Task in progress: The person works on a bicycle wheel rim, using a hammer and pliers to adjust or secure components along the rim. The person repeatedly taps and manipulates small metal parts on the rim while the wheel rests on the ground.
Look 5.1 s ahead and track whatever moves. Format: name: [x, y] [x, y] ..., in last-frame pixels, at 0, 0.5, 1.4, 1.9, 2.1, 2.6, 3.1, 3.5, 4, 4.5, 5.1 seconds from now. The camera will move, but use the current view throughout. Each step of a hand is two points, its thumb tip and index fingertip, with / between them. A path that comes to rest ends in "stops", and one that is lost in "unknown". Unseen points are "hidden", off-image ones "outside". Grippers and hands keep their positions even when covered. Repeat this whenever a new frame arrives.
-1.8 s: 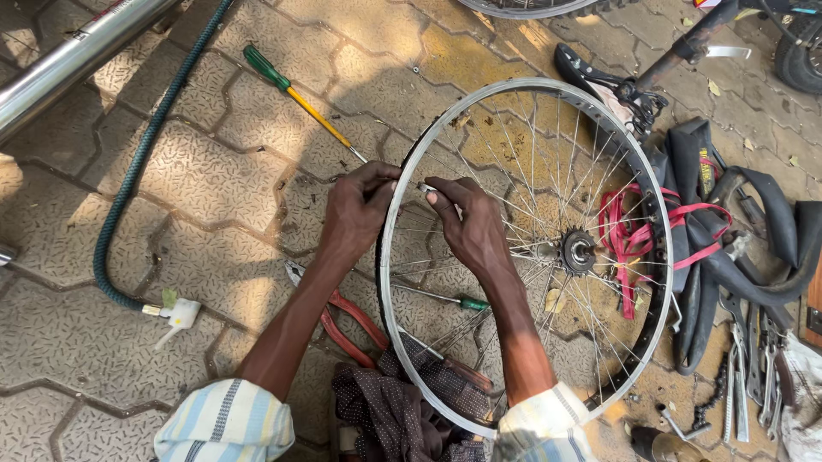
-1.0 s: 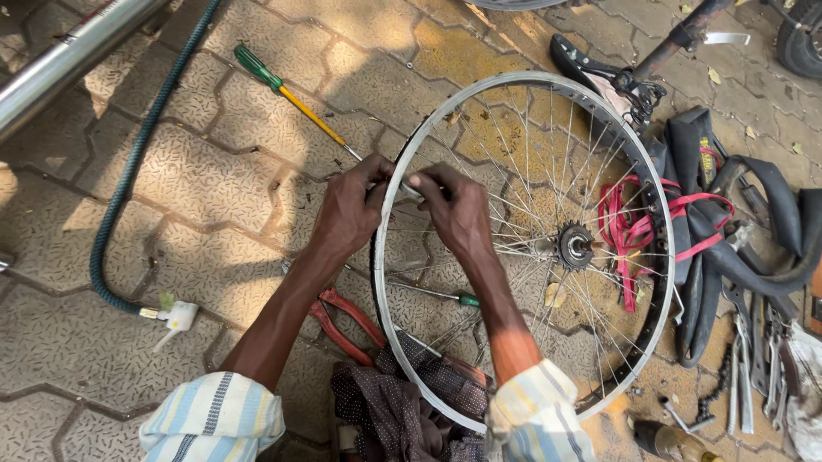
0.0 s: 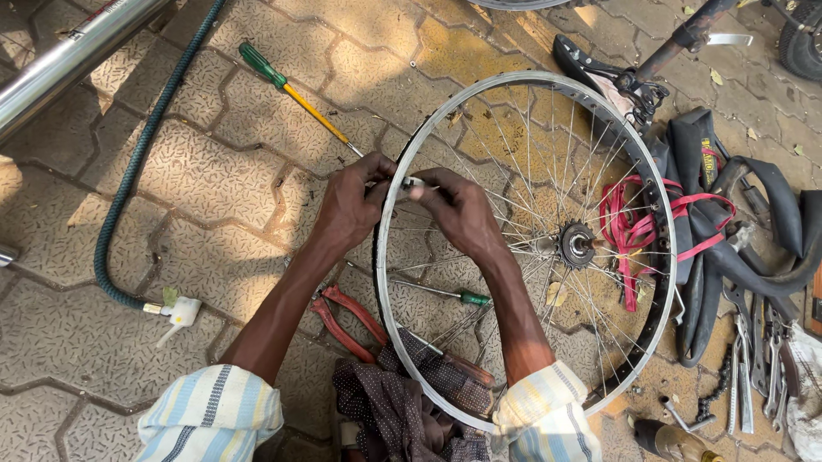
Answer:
small round metal spoke wrench: [412, 185] [410, 184] [412, 186] [411, 190] [412, 190] [413, 194] [418, 202] [396, 270] [361, 372] [419, 319] [479, 263]
dark dotted cloth: [406, 402] [406, 402] [406, 402] [406, 402] [406, 402] [406, 402] [406, 402] [406, 402] [400, 431] [455, 413] [460, 425]
left hand: [395, 185]/[398, 174] [393, 187]/[398, 178] [400, 186]/[398, 181] [392, 191]/[399, 170] [392, 192]/[397, 183] [392, 191]/[395, 188] [383, 198]/[392, 192] [383, 195]/[387, 194] [382, 199]/[391, 190] [391, 187]/[387, 185] [372, 177]/[380, 159]
right hand: [415, 194]/[417, 179] [414, 192]/[416, 181] [409, 197]/[415, 182] [421, 184]/[420, 180] [399, 209]/[407, 175] [399, 210]/[405, 181] [406, 208]/[423, 199] [490, 180]/[478, 189] [345, 400]/[368, 382] [441, 455]/[441, 435] [461, 265]/[467, 270]

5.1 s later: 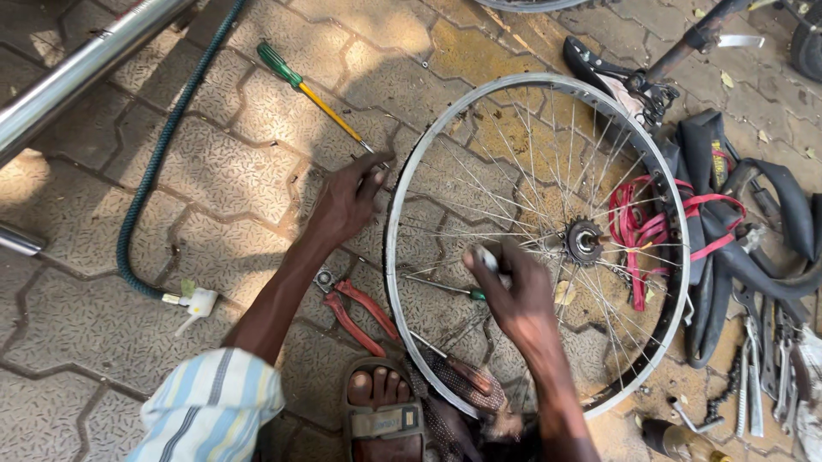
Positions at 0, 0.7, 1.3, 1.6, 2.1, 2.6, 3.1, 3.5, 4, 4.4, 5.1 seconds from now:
silver spoked bicycle wheel: [537, 250] [531, 247] [525, 250] [520, 251] [515, 246] [508, 243] stops
left hand: [384, 175]/[391, 157] [413, 149]/[418, 142] [405, 144]/[409, 137] [401, 152]/[404, 146] [348, 148]/[353, 139] [367, 164]/[370, 156] [367, 173]/[368, 163] [372, 144]/[381, 124] [374, 154]/[375, 148] [373, 153]/[371, 152] [366, 163]/[364, 156]
right hand: [471, 262]/[476, 267] [490, 403]/[520, 384] [553, 418]/[561, 429] [573, 405]/[574, 415] [621, 397]/[637, 396] [573, 371]/[614, 374] [458, 243]/[467, 220] [414, 198]/[408, 194] [404, 202]/[404, 184] [393, 202]/[392, 194] [395, 202]/[390, 190]

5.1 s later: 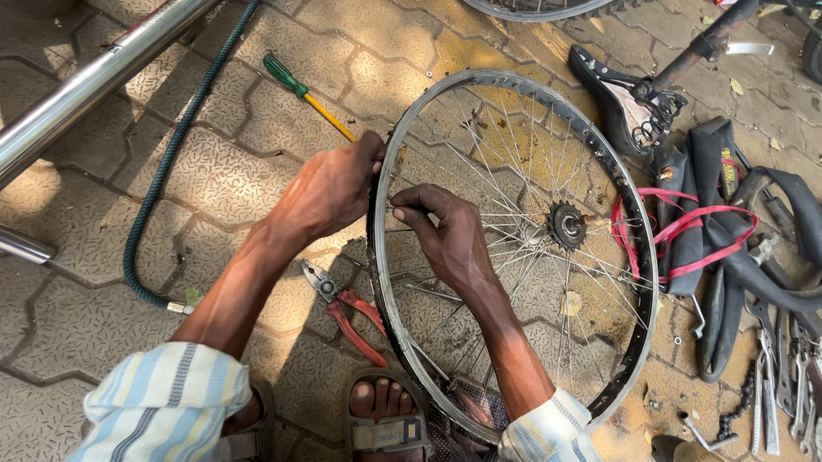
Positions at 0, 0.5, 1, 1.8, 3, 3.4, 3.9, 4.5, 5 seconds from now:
left hand: [370, 172]/[368, 165] [381, 144]/[373, 188] [372, 154]/[367, 185] [369, 159]/[364, 190] [371, 139]/[356, 178] [367, 147]/[356, 173] [362, 163]/[359, 175] [367, 157]/[355, 187] [363, 160]/[358, 191]
right hand: [399, 212]/[394, 200] [398, 215]/[395, 204] [398, 217]/[395, 205] [396, 221]/[391, 208] [398, 244]/[393, 230] [396, 248]/[391, 237] stops

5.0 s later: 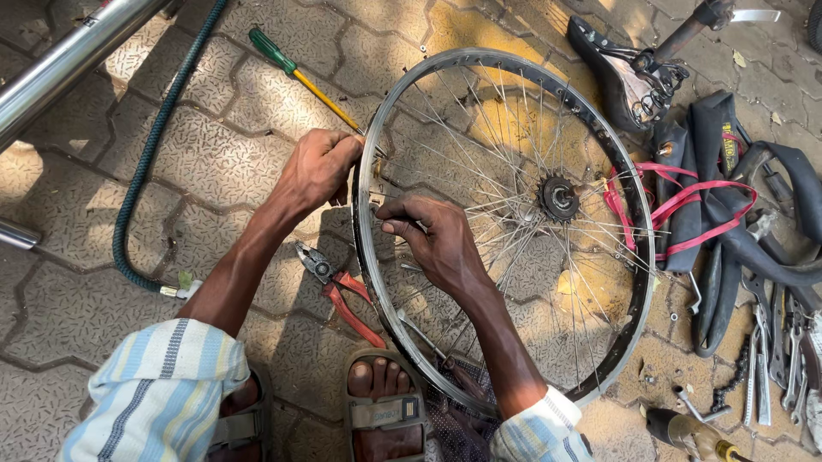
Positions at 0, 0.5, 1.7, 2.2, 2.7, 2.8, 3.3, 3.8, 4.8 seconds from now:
silver spoked bicycle wheel: [505, 234] [503, 233] [505, 236] [506, 233] [529, 232] [532, 229] [518, 228] [516, 226] [508, 224]
left hand: [355, 140]/[351, 172] [358, 133]/[347, 172] [358, 132]/[349, 176] [356, 173]/[349, 186] [399, 181]/[404, 168] [392, 170]/[395, 162] [378, 171]/[381, 147] [375, 172]/[372, 160] [367, 174]/[366, 168]
right hand: [386, 228]/[383, 216] [386, 227]/[379, 214] [386, 228]/[381, 216] [391, 221]/[384, 214] [427, 163]/[434, 146] [431, 163]/[442, 148] [452, 193]/[449, 180] [415, 182]/[413, 167] [440, 200]/[443, 186]

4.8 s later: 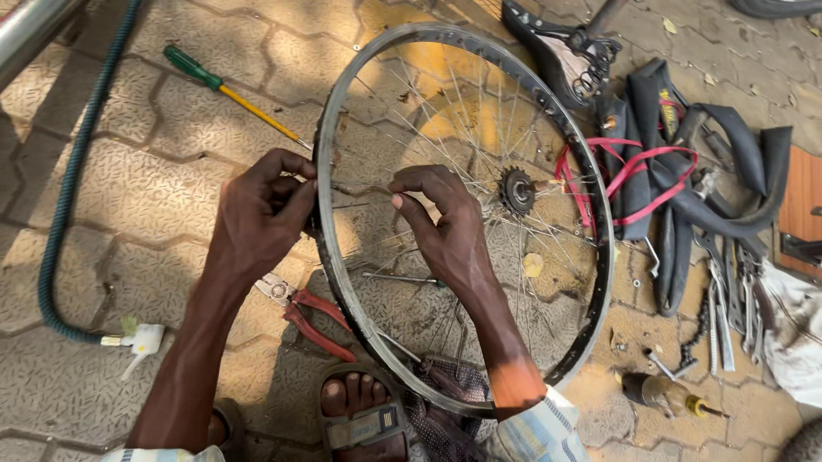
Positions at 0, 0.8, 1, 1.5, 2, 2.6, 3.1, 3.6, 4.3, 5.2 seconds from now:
left hand: [313, 187]/[312, 180] [302, 187]/[296, 162] [296, 182]/[296, 180] [300, 185]/[301, 174] [301, 179]/[295, 162] [303, 183]/[304, 176] [305, 183]/[307, 173] [297, 179]/[296, 179] [295, 176]/[290, 169] [297, 175]/[298, 176]
right hand: [392, 204]/[394, 189] [474, 255]/[472, 246] [482, 263]/[480, 254] [470, 268]/[469, 260] [461, 270]/[460, 261] [455, 273]/[454, 265] [454, 275]/[453, 267] [451, 275]/[449, 268] [448, 277]/[446, 269] [442, 276]/[442, 270]

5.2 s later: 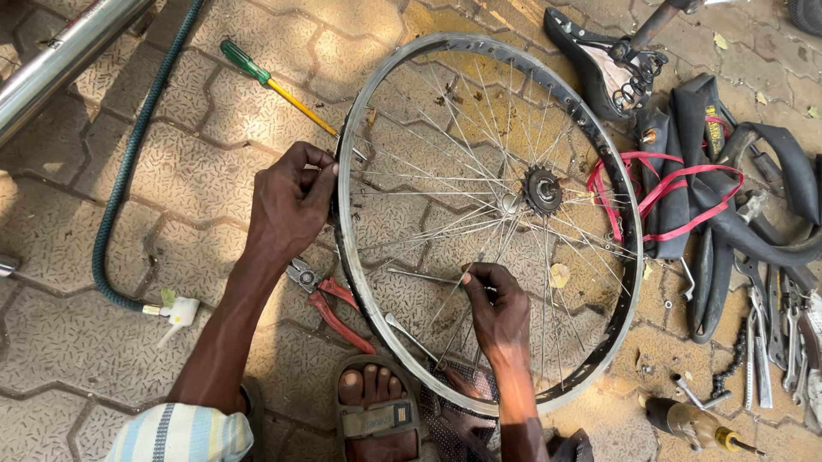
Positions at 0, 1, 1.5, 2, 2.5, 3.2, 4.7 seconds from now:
left hand: [332, 168]/[332, 169] [329, 167]/[330, 169] [330, 166]/[327, 166] [327, 192]/[329, 196] [343, 184]/[340, 185] [336, 191]/[337, 194] [337, 172]/[339, 205]
right hand: [465, 279]/[464, 273] [461, 278]/[463, 274] [473, 268]/[463, 263] [443, 285]/[428, 267] [388, 396]/[390, 332] [489, 316]/[483, 298] [394, 187]/[391, 183]

